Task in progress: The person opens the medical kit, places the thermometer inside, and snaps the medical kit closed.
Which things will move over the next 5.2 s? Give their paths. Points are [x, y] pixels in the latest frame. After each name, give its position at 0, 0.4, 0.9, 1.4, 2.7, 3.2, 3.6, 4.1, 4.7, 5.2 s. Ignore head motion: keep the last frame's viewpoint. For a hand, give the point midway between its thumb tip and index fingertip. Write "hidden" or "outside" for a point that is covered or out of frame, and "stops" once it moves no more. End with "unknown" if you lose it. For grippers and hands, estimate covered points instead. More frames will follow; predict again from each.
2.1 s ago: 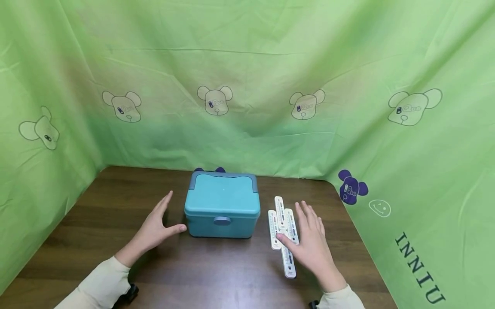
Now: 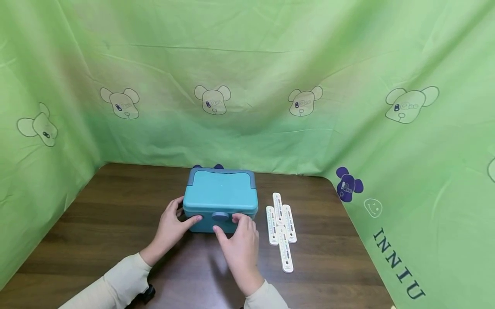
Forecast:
left hand: [207, 206] [209, 206] [212, 207] [211, 207] [210, 208] [208, 205] [207, 204] [206, 206] [206, 183] [208, 156]
right hand: [238, 222] [236, 219] [237, 215] [238, 216] [246, 226] [277, 211] [273, 207] [273, 208] [277, 186] [277, 162]

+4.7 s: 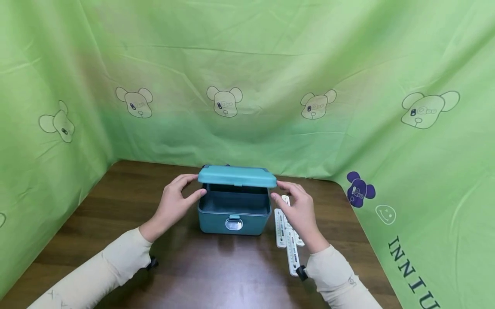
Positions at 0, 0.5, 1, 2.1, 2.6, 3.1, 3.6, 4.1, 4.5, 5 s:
left hand: [216, 183] [219, 157] [221, 159] [221, 166] [221, 168] [220, 171] [220, 171] [218, 181] [218, 194] [219, 200]
right hand: [287, 189] [287, 164] [282, 162] [278, 171] [278, 174] [278, 176] [277, 178] [279, 187] [281, 200] [284, 210]

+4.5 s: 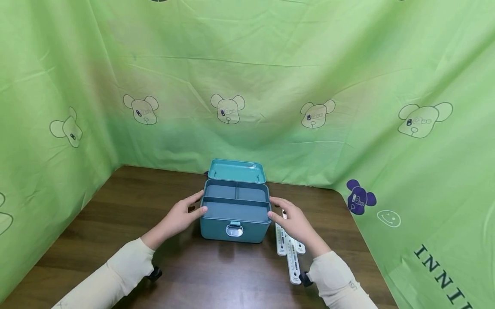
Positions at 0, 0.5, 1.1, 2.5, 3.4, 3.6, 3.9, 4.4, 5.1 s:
white thermometer case: [299, 243] [299, 243] [299, 243] [301, 228] [302, 210] [300, 204] [292, 199] [267, 203] [245, 210]
right hand: [281, 205] [284, 215] [311, 235] [322, 248] [328, 224] [328, 216] [322, 209] [299, 206] [276, 207]

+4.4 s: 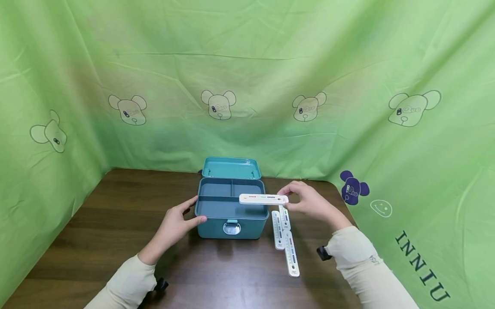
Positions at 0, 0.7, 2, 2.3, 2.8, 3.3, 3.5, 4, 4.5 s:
white thermometer case: [264, 199] [242, 207] [222, 210] stops
right hand: [295, 201] [273, 203] [253, 209] [252, 211] [252, 213] [251, 214] [251, 211] [274, 207] [297, 224]

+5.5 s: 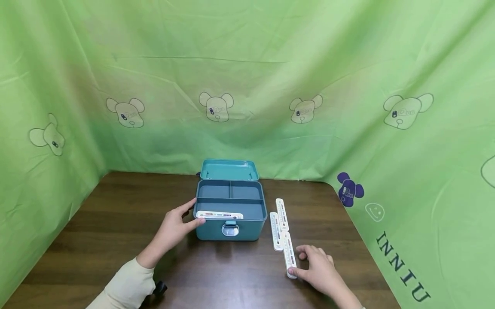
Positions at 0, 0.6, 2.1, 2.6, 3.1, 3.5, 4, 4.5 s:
white thermometer case: [289, 257] [291, 255] [305, 223] [288, 207] [271, 203] [263, 203] [251, 204] [241, 203]
right hand: [305, 260] [306, 271] [333, 230] [318, 212] [302, 203] [291, 200] [280, 199] [269, 198]

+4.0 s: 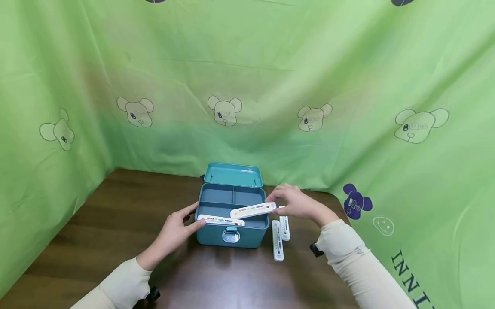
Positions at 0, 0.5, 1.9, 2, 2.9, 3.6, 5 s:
white thermometer case: [253, 210] [243, 208] [221, 210] stops
right hand: [283, 207] [272, 205] [252, 212] [252, 213] [262, 205] [295, 207] [296, 248]

